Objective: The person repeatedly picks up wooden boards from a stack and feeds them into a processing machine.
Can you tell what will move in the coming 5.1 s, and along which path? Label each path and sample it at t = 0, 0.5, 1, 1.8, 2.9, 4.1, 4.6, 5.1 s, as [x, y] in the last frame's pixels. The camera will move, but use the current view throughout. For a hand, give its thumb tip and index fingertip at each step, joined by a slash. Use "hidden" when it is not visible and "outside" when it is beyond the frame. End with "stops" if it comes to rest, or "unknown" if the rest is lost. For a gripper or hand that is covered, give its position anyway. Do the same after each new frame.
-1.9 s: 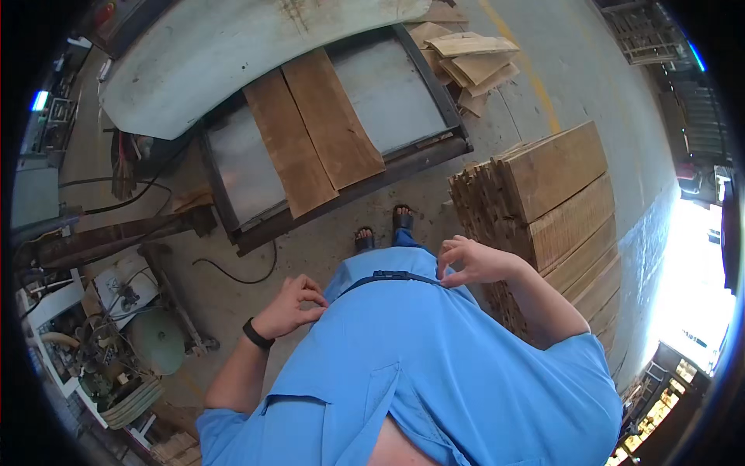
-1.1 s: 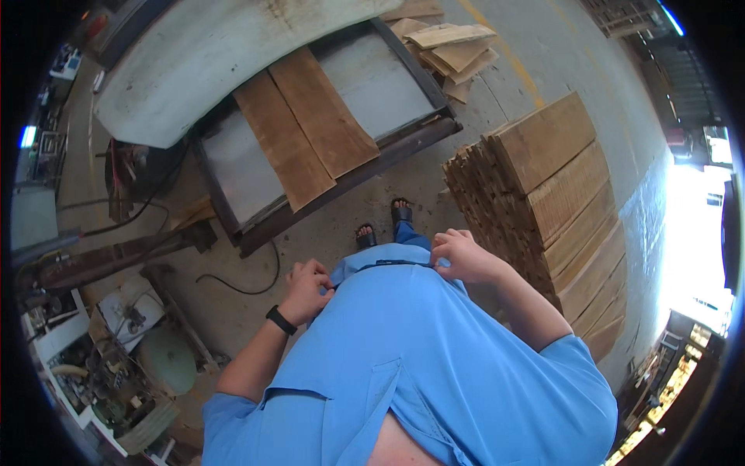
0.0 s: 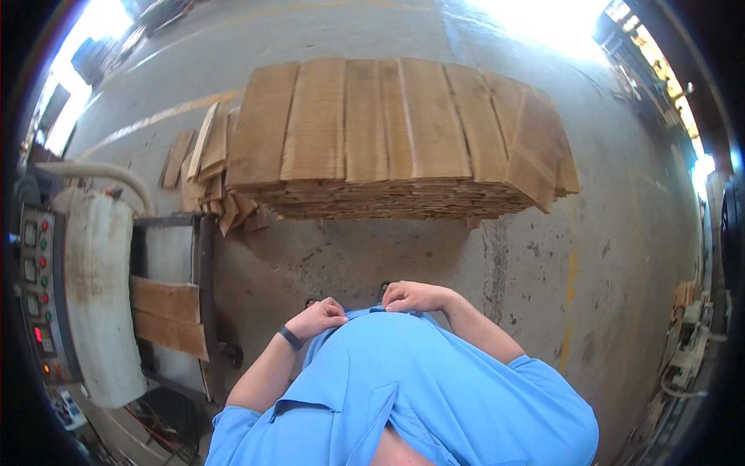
wide notched wooden board: [536, 149] [536, 149] [536, 148] [533, 176] [533, 177] [533, 179] [539, 181] [501, 150]
pale-edged wooden board: [433, 119] [433, 119] [426, 127] [417, 121] [393, 111] [384, 127] [369, 109] [310, 179]
left hand: [346, 322]/[345, 324] [396, 239]/[389, 230] [419, 182]/[434, 161] [400, 168]/[416, 155] [402, 170]/[416, 161] [402, 188]/[397, 158] [380, 168]/[378, 135] [308, 238]/[301, 224]
right hand: [388, 312]/[386, 314] [466, 241]/[460, 240] [530, 197]/[524, 198] [518, 245]/[515, 241] [518, 245]/[515, 241] [522, 241]/[516, 236] [533, 241]/[532, 233] [526, 209]/[519, 198]

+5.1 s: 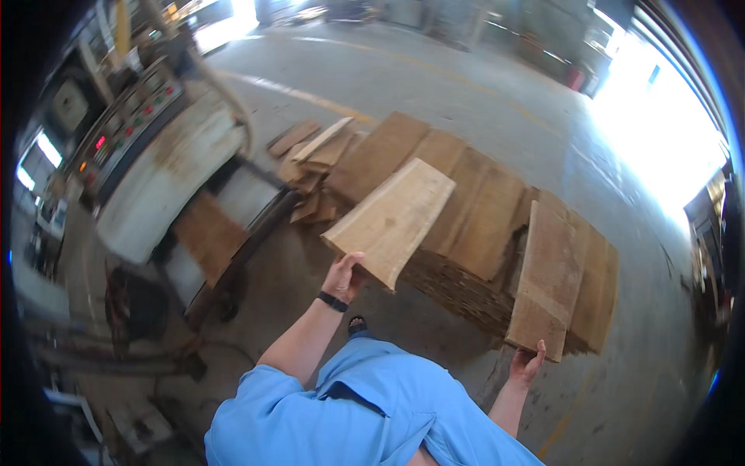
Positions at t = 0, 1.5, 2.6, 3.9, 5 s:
brown wooden board: [200, 247] [200, 247] [199, 246] [186, 239] [187, 226]
brown wooden board: [218, 224] [218, 224] [225, 228] [209, 221] [205, 204]
wide notched wooden board: [547, 280] hidden hidden hidden [515, 270]
pale-edged wooden board: [390, 221] [199, 251] [249, 202] [230, 193] [227, 182]
left hand: [362, 256]/[364, 244] [210, 305]/[208, 292] [244, 272]/[230, 253] [220, 257]/[212, 242] [227, 249]/[227, 237]
right hand: [542, 340]/[542, 330] [228, 257]/[237, 262] [306, 239]/[286, 213] [258, 206]/[241, 195] [337, 326]/[344, 333]

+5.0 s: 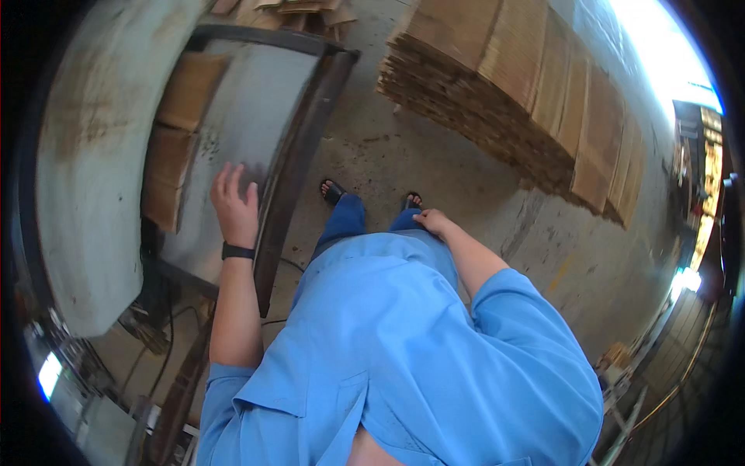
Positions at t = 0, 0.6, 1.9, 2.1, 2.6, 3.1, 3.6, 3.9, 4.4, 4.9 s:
wide notched wooden board: [597, 140] [597, 140] [592, 126] [577, 113] [581, 122] [610, 161] [601, 183] [533, 257] [295, 339] [233, 263]
wavy-edged wooden board: hidden hidden [602, 142] [602, 137] [608, 144] [615, 161] [603, 145] [553, 117] [374, 107] [277, 125]
left hand: [250, 186]/[239, 168] [405, 218]/[408, 203] [533, 148]/[528, 148] [509, 127]/[508, 128] [529, 151]/[518, 141] [562, 188]/[552, 168] [524, 241]/[511, 211] [452, 296]/[433, 267] [335, 325]/[313, 304] [296, 270]/[289, 257]
right hand: [413, 210]/[418, 212] [445, 250]/[441, 259] [591, 194]/[582, 189] [589, 180]/[583, 179] [594, 195]/[590, 193] [606, 206]/[602, 197] [610, 209]/[604, 192] [587, 192]/[575, 173] [469, 164]/[454, 135] [376, 161]/[343, 158]

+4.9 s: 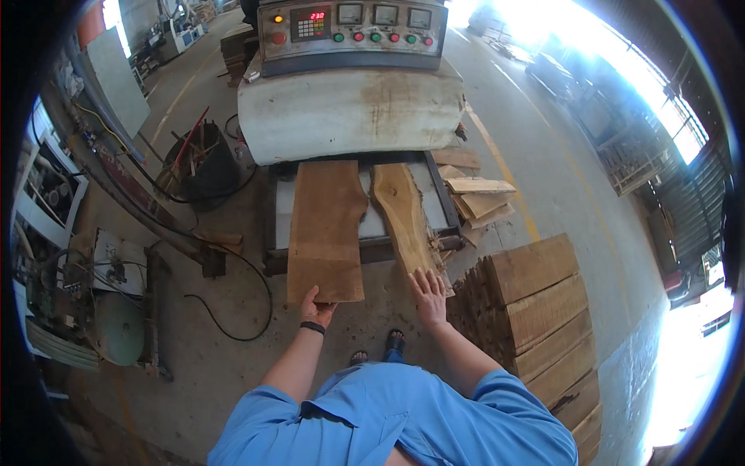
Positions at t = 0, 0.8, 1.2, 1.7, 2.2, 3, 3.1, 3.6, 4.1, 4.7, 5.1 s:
wide notched wooden board: [326, 231] [331, 220] [331, 217] [328, 216] [330, 202] [333, 187] [332, 186] [332, 181] [331, 173] [333, 164] hidden
wavy-edged wooden board: [407, 230] [405, 214] [428, 218] [411, 214] [398, 201] [398, 193] [398, 194] [399, 192] [396, 185] [394, 172] [392, 166]
left hand: [318, 287]/[318, 282] [334, 303]/[336, 273] [338, 294]/[339, 263] [332, 286]/[335, 256] [327, 261]/[332, 232] [335, 229]/[338, 203] [336, 226]/[337, 200] [337, 211]/[336, 189] [338, 196]/[334, 177] [379, 226]/[381, 208] [382, 215]/[385, 201]
right hand: [420, 295]/[412, 274] [421, 288]/[413, 264] [449, 295]/[448, 274] [424, 274]/[420, 288] [408, 255]/[404, 261] [410, 264]/[408, 233] [411, 265]/[408, 236] [414, 258]/[408, 235] [408, 243]/[402, 220] [404, 225]/[400, 203] [403, 216]/[405, 195]

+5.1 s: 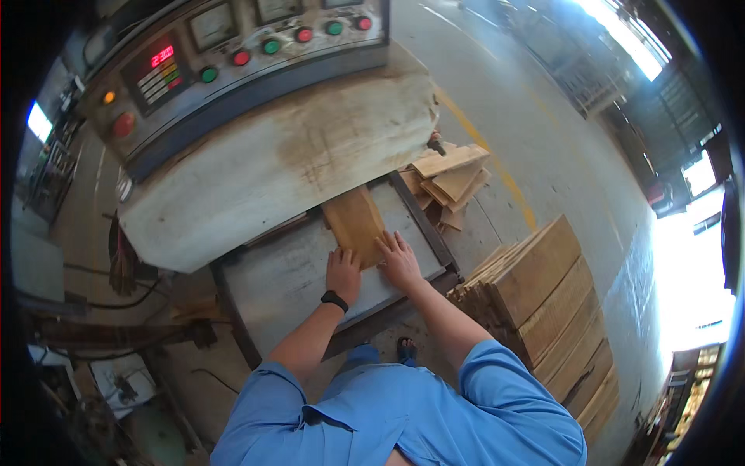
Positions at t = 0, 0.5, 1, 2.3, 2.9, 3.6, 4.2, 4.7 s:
wavy-edged wooden board: [355, 226] [364, 218] [374, 240] hidden hidden hidden hidden hidden
tan wooden board with a knot: hidden [593, 425] [593, 425] [593, 425] [593, 425] [583, 433] [585, 435] [583, 440]
narrow wooden plank: hidden hidden [593, 439] [593, 439] [594, 433] [578, 447] stops
left hand: [359, 273]/[357, 256] [347, 254]/[347, 237] [431, 324]/[441, 310] [553, 435]/[562, 426] [554, 431]/[559, 414] [548, 433]/[552, 416] [543, 423]/[540, 422] [550, 415]/[548, 413]
right hand: [383, 267]/[378, 240] [436, 342]/[438, 329] [420, 425]/[425, 421] outside [566, 451]/[572, 454] [545, 464]/outside [544, 459]/[541, 454] [543, 461]/[542, 456]

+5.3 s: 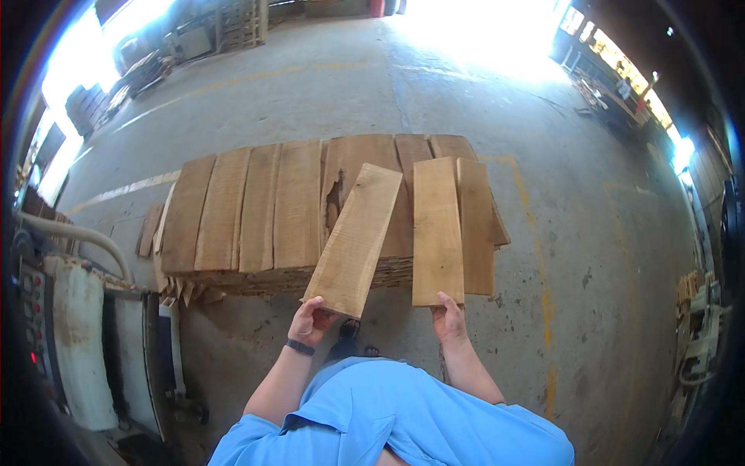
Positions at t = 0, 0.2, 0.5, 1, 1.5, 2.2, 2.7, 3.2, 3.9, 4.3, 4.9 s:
light tan wooden board: [354, 240] [321, 271] [224, 318] [132, 402] [132, 407] [125, 392] [115, 386] [110, 382] [112, 381] [112, 381] hidden
tan wooden board with a knot: [438, 233] [424, 241] [333, 265] [162, 333] [136, 350] [120, 343] [114, 343] [109, 344] [109, 341] [109, 341] hidden
left hand: [321, 299]/[327, 287] [298, 338]/[304, 321] [245, 381]/[248, 363] [184, 430]/[181, 420] [185, 426]/[185, 420] [187, 408]/[170, 400] [160, 395]/[147, 388] [150, 389]/[139, 383] [175, 352]/[169, 337] [254, 355]/[255, 337] [317, 300]/[321, 292]
right hand: [441, 296]/[447, 280] [440, 303]/[442, 286] [394, 320]/[389, 301] [219, 346]/[215, 332] [191, 356]/[167, 348] [169, 349]/[151, 348] [148, 349]/[135, 346] [138, 354]/[128, 350] [254, 354]/[257, 348] [351, 393]/[354, 389] [434, 329]/[433, 330]

